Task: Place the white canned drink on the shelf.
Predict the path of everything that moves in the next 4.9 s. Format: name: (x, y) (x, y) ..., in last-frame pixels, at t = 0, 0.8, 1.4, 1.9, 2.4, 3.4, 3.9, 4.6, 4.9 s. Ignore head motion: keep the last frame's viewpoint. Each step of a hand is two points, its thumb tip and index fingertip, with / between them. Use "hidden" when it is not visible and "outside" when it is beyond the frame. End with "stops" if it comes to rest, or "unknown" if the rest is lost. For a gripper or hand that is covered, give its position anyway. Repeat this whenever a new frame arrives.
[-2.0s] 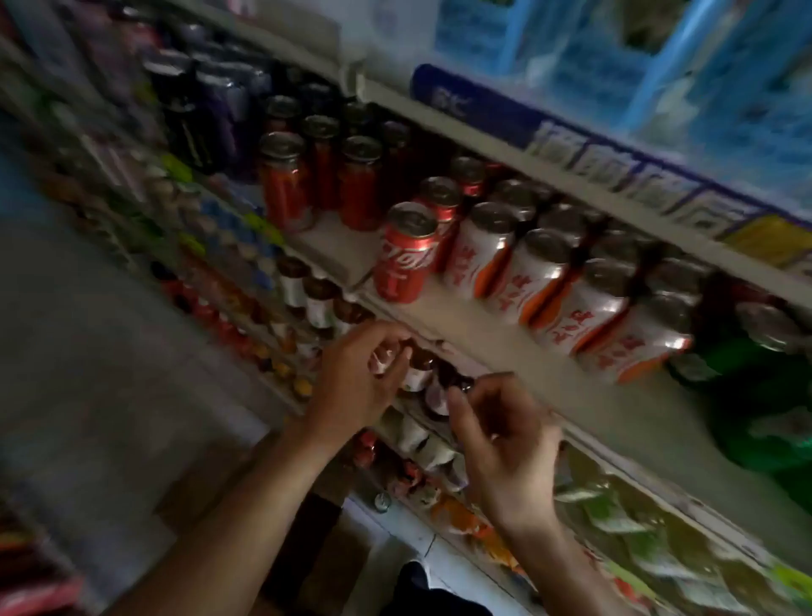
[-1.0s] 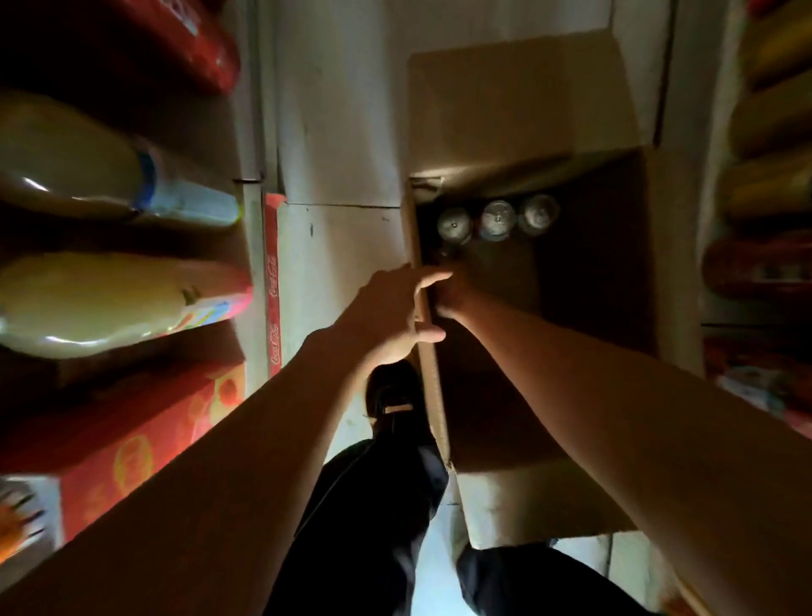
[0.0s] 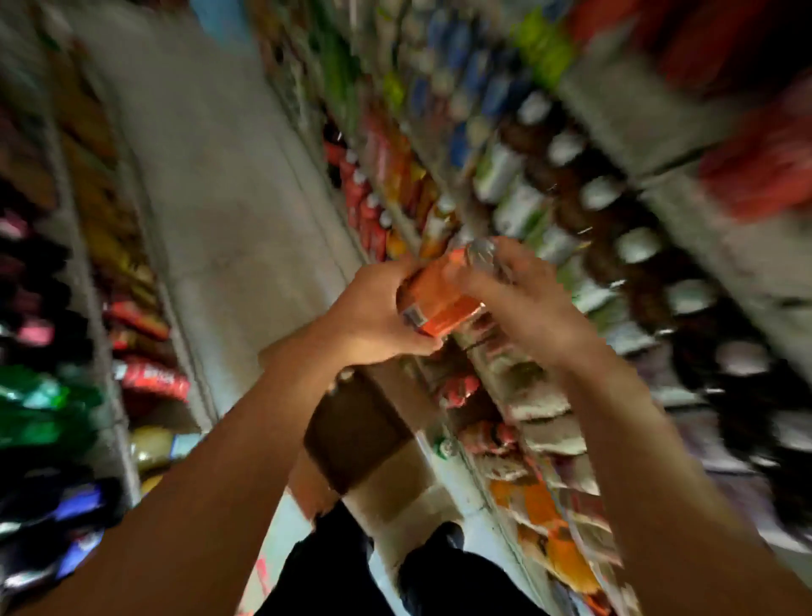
white and orange drink can: (444, 292) outside outside outside outside stops
white and orange drink can: (336, 376) (336, 376) (336, 376) (336, 376) (336, 376) (336, 376) (346, 372) (353, 381) (442, 288)
left hand: (437, 351)/(435, 291) outside outside (785, 298)/outside (777, 295)/outside (306, 417)/(300, 400) (299, 425)/(299, 411) (354, 415)/(343, 364) (435, 352)/(449, 289)
right hand: (443, 275)/(455, 254) outside outside outside outside (334, 418)/(339, 397) (342, 371)/(351, 360) (349, 376)/(358, 361) (425, 311)/(453, 256)

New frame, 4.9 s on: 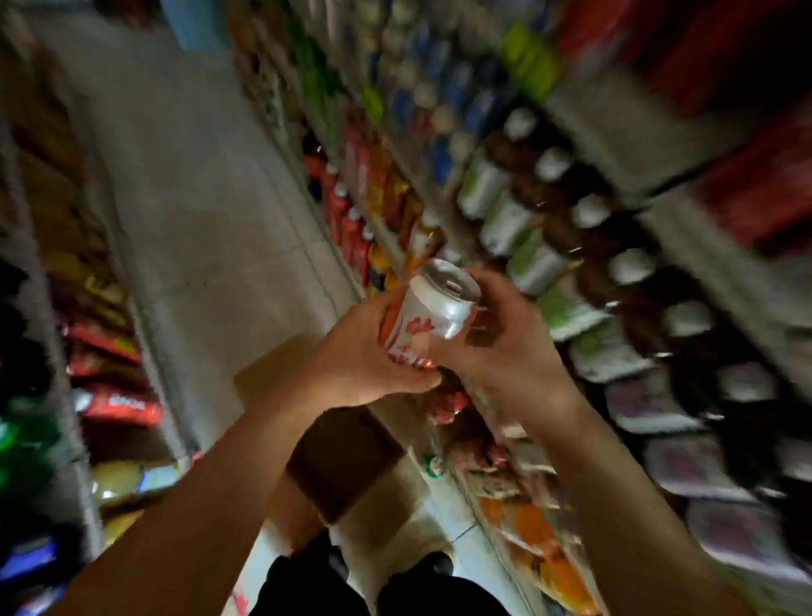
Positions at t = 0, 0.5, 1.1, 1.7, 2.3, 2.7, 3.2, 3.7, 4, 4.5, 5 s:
white and orange drink can: (429, 315) outside outside outside outside stops
white and orange drink can: (309, 404) (309, 404) (309, 404) (309, 404) (309, 404) (309, 404) (309, 404) (310, 408) (317, 400) (391, 307) outside
left hand: (423, 384)/(436, 316) outside outside outside outside (365, 395)/(358, 392) (292, 430)/(264, 414) (278, 447)/(280, 432) (304, 443)/(274, 426) (400, 377)/(396, 322) outside
right hand: (411, 345)/(439, 282) outside outside outside outside (421, 441)/(422, 423) (306, 433)/(311, 405) (311, 411)/(309, 392) (315, 408)/(322, 387) (360, 344)/(400, 263) outside

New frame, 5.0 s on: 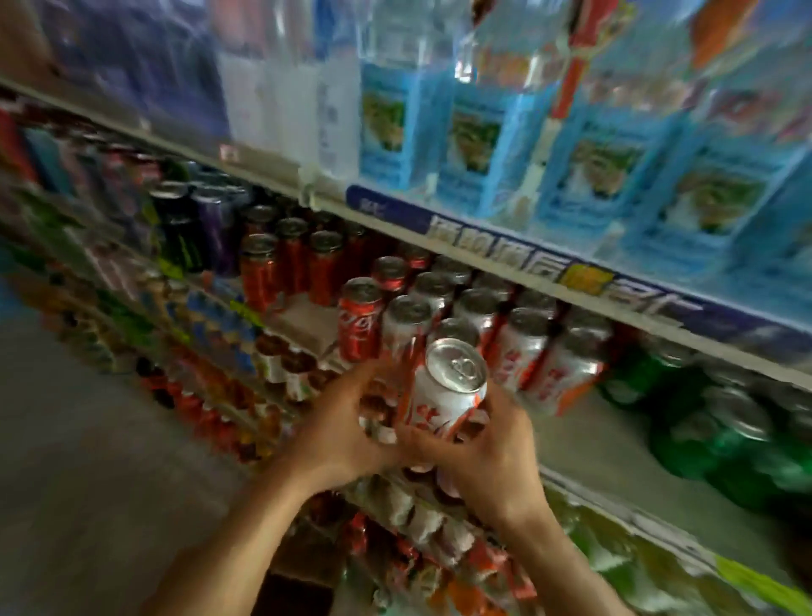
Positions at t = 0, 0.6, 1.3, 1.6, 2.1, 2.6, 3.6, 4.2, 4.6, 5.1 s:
white and orange drink can: (443, 391) (507, 380) (503, 385) (511, 385) stops
white and orange drink can: outside outside outside outside outside outside (218, 568) (495, 446) (589, 412) (559, 410)
left hand: (426, 454)/(413, 376) (427, 399)/(430, 397) (423, 407)/(425, 405) (396, 412)/(400, 401) outside outside (225, 610)/(207, 578) (496, 529)/(478, 433) (516, 431)/(507, 423) (497, 442)/(499, 435)
right hand: (401, 433)/(436, 388) (471, 414)/(524, 366) (470, 411)/(520, 378) (458, 443)/(486, 433) outside outside (183, 594)/(199, 569) (486, 472)/(508, 429) (573, 427)/(614, 385) (542, 427)/(582, 384)

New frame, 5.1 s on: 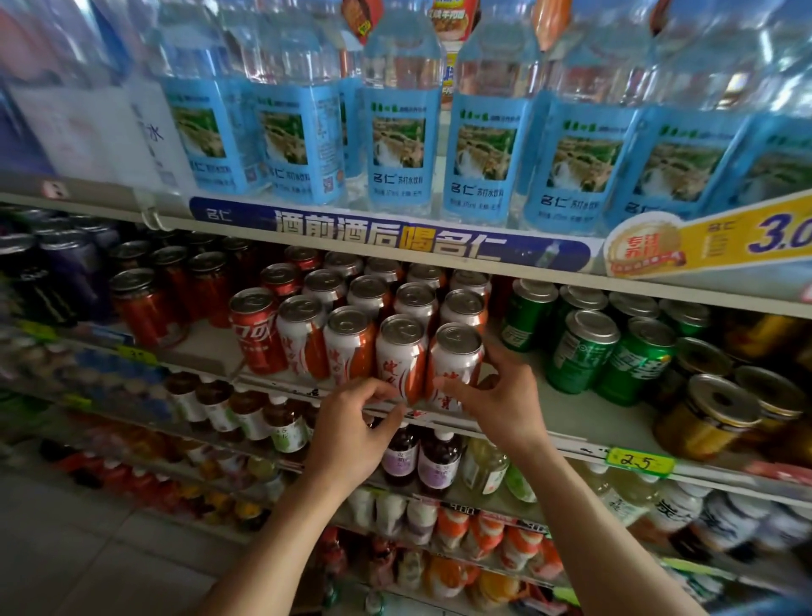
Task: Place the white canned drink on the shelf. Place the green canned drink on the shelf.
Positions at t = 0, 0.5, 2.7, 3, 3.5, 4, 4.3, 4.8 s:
green soda can: (374, 605) (374, 605) (369, 608) outside (321, 578) (481, 427) (573, 382) (539, 349)
left hand: (403, 408)/(402, 401) (391, 417)/(400, 403) outside outside outside/(328, 576) (496, 485)/(481, 401) (601, 432)/(549, 353) (521, 375)/(509, 336)
right hand: (436, 382)/(458, 334) (434, 400)/(458, 373) (356, 615)/(373, 599) outside/(367, 615) outside/(307, 554) (459, 458)/(492, 387) (559, 414)/(574, 338) (528, 368)/(527, 310)

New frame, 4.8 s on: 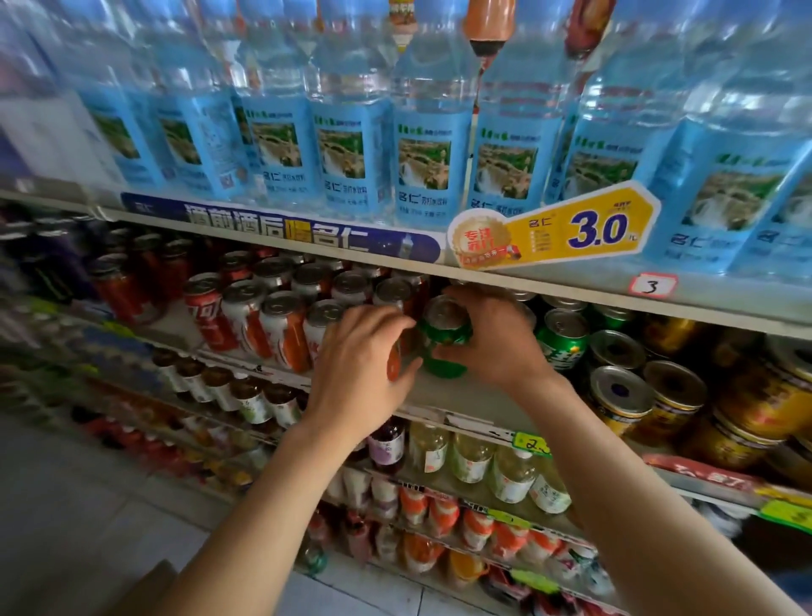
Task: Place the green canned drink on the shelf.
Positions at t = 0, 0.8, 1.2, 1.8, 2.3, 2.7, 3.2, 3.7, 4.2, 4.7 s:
green soda can: (445, 337) (455, 332) (466, 331) hidden hidden hidden hidden (457, 330) stops
green soda can: (311, 560) (311, 560) (311, 560) (311, 560) (305, 561) (307, 567) (244, 559) (331, 435) (557, 378) (552, 382)
left hand: (416, 359)/(410, 323) (381, 352)/(402, 313) (351, 367)/(351, 332) (228, 578)/(224, 574) (260, 591)/(260, 583) (275, 595)/(272, 591) (240, 588)/(238, 558) (344, 475)/(329, 403) (580, 418)/(545, 361) (573, 415)/(546, 373)
right hand: (433, 354)/(440, 300) (452, 341)/(462, 283) (426, 348)/(440, 315) (269, 598)/(272, 582) (294, 577)/(305, 545) (305, 577)/(305, 556) (236, 583)/(226, 535) (311, 456)/(326, 382) (555, 403)/(571, 338) (545, 398)/(552, 336)

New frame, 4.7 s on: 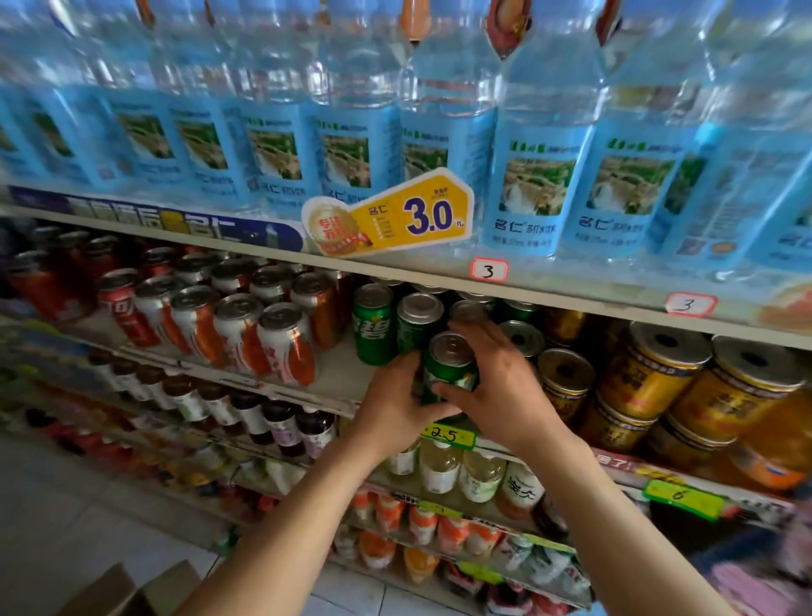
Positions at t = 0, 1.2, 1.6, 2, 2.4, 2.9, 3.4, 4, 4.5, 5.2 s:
green soda can: (449, 371) (453, 373) (470, 372) (470, 372) (470, 372) (470, 372) (470, 372) (470, 372) (470, 372) hidden
green soda can: (245, 550) (245, 550) (245, 550) (245, 550) (245, 550) (241, 552) (244, 559) (132, 531) (145, 405) (378, 345)
left hand: (465, 402)/(447, 362) (450, 405)/(441, 378) (282, 480)/(269, 461) (154, 607)/(143, 611) outside (174, 603)/(171, 592) (176, 601)/(176, 586) (130, 563)/(130, 522) (167, 444)/(156, 394) (393, 379)/(379, 328)
right hand: (438, 386)/(447, 326) (444, 392)/(457, 334) (294, 489)/(296, 474) (210, 603)/(215, 584) (212, 596)/(225, 573) (230, 568)/(237, 537) (234, 568)/(237, 551) (107, 548)/(108, 504) (77, 424)/(106, 364) (351, 374)/(368, 294)

